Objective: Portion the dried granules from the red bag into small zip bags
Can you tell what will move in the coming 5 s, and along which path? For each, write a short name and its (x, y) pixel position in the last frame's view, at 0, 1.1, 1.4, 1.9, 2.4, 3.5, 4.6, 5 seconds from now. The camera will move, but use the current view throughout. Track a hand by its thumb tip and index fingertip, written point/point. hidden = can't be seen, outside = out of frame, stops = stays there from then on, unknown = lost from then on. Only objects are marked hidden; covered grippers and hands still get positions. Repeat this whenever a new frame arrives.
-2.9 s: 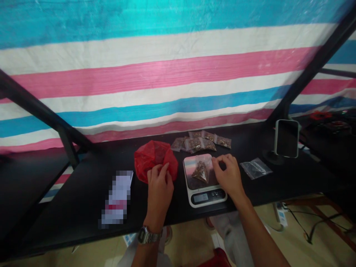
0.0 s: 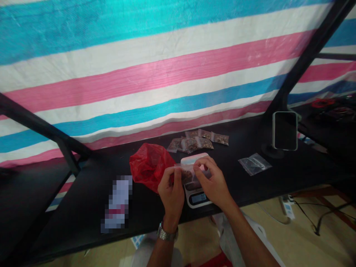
red plastic bag: (151, 165) (151, 165) (151, 165) (151, 165) (151, 165) (151, 165) (155, 174) (155, 170)
small clear zip bag: (188, 174) (191, 176) (191, 176) (224, 143) (218, 144) stops
left hand: (178, 167)/(182, 172) (187, 172)/(189, 172) (185, 174)/(187, 178) (175, 178)/(179, 171) (158, 181)/(166, 181) outside/(185, 260) (132, 181)/(143, 180) (144, 186)/(151, 180)
right hand: (196, 166)/(195, 170) (192, 168)/(192, 171) (189, 172)/(190, 176) (226, 139)/(224, 139) (254, 152)/(244, 151) (241, 210)/(231, 213) (175, 168)/(163, 168) (226, 159)/(214, 161)

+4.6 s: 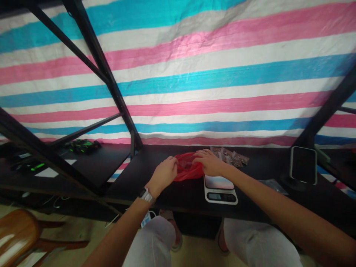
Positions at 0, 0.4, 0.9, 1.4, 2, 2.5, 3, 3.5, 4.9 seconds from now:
small clear zip bag: (236, 161) (236, 161) (236, 161) (236, 161) (231, 159) (228, 158) (215, 153) (207, 163) (197, 158)
left hand: (175, 165)/(179, 168) (181, 171)/(184, 170) (185, 159)/(184, 161) (187, 190)/(188, 189) (160, 191)/(145, 182) (156, 187)/(145, 181) (190, 166)/(190, 161) (208, 157)/(210, 159) (199, 154)/(199, 163)
right hand: (202, 167)/(193, 165) (241, 166)/(232, 166) (286, 234)/(277, 240) (251, 183)/(245, 181) (232, 160)/(228, 152) (230, 157)/(231, 158) (218, 143)/(220, 146) (209, 155)/(209, 158) (195, 159)/(200, 164)

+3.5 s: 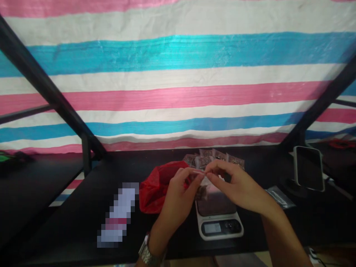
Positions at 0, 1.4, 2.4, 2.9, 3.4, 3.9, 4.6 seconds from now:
red plastic bag: (160, 186) (160, 186) (160, 186) (160, 186) (160, 186) (166, 191) (168, 188)
small clear zip bag: (202, 185) (182, 196) (173, 199) (165, 191) (166, 177) (159, 184) (156, 187)
left hand: (202, 174)/(204, 177) (189, 178)/(189, 197) (180, 187)/(183, 202) (167, 184)/(172, 192) (149, 180)/(149, 173) (157, 186)/(150, 175) (153, 182)/(147, 170)
right hand: (205, 172)/(205, 178) (183, 193)/(192, 196) (184, 194)/(191, 210) (182, 175)/(181, 181) (180, 168)/(185, 163) (175, 174)/(171, 171) (176, 172)/(173, 169)

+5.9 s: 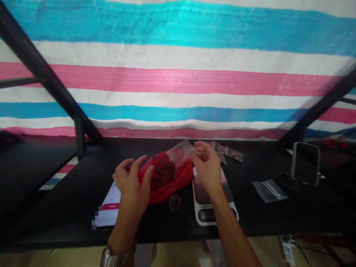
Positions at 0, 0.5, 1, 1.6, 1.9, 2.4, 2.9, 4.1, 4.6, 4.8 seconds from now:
small clear zip bag: (181, 152) (239, 168) (257, 178) stops
small clear zip bag: (234, 154) (234, 154) (235, 157) (236, 158) (236, 157) (241, 153) (200, 155) (183, 169) (173, 169) (175, 167)
right hand: (192, 152)/(194, 144) (248, 162)/(249, 155) (230, 161)/(231, 157) (232, 162)/(232, 160) (232, 162)/(231, 162) (240, 149)/(240, 152) (201, 162)/(203, 146) (184, 182)/(192, 171) (192, 158)/(188, 153) (183, 160)/(178, 160)

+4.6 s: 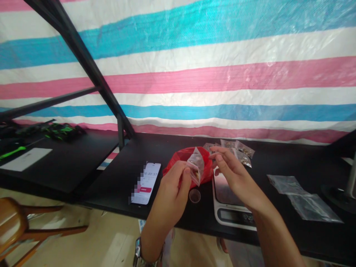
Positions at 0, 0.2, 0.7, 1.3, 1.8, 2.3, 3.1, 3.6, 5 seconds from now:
red plastic bag: (186, 165) (186, 165) (188, 168) (183, 169) (184, 171) (187, 171) (185, 161) stops
small clear zip bag: (195, 165) (196, 163) (201, 155) (187, 164) (187, 160) (187, 162) (179, 156) (202, 159) hidden
small clear zip bag: (244, 158) (244, 158) (244, 158) (244, 158) (244, 158) (244, 158) (244, 158) hidden (259, 141)
left hand: (188, 167)/(193, 178) (187, 165)/(192, 175) (173, 168)/(174, 161) (159, 158)/(161, 159) (168, 163)/(174, 162) (175, 164)/(179, 160) (169, 161)/(172, 158) (186, 163)/(191, 158) (180, 168)/(191, 166)
right hand: (214, 156)/(209, 151) (205, 157)/(198, 157) (201, 157)/(205, 152) (193, 163)/(189, 160) (195, 161)/(192, 161) (189, 163)/(186, 154) (205, 161)/(203, 162) (210, 155)/(208, 157) (263, 143)/(265, 146)

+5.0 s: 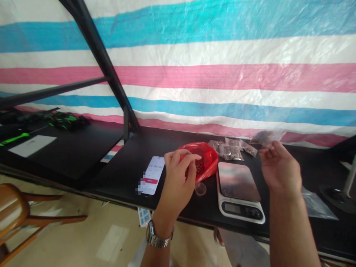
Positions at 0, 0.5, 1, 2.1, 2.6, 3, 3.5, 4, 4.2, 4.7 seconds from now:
small clear zip bag: (267, 139) (218, 152) (204, 164) (208, 164) (207, 163) (205, 160) (199, 165) (202, 156) (204, 154) (199, 157)
left hand: (191, 161)/(201, 159) (202, 160)/(209, 158) (204, 165)/(201, 173) (206, 163)/(206, 170) (207, 163)/(209, 171) (213, 167)/(210, 178) (193, 163)/(194, 174) (194, 155)/(198, 164) (189, 159)/(191, 159) (174, 157)/(176, 155)
right hand: (270, 141)/(273, 145) (218, 155)/(223, 138) (195, 172)/(202, 158) (212, 161)/(212, 159) (206, 164)/(207, 171) (207, 163)/(208, 171) (205, 167)/(209, 174) (210, 152)/(205, 159) (211, 149)/(210, 152) (201, 157)/(201, 150)

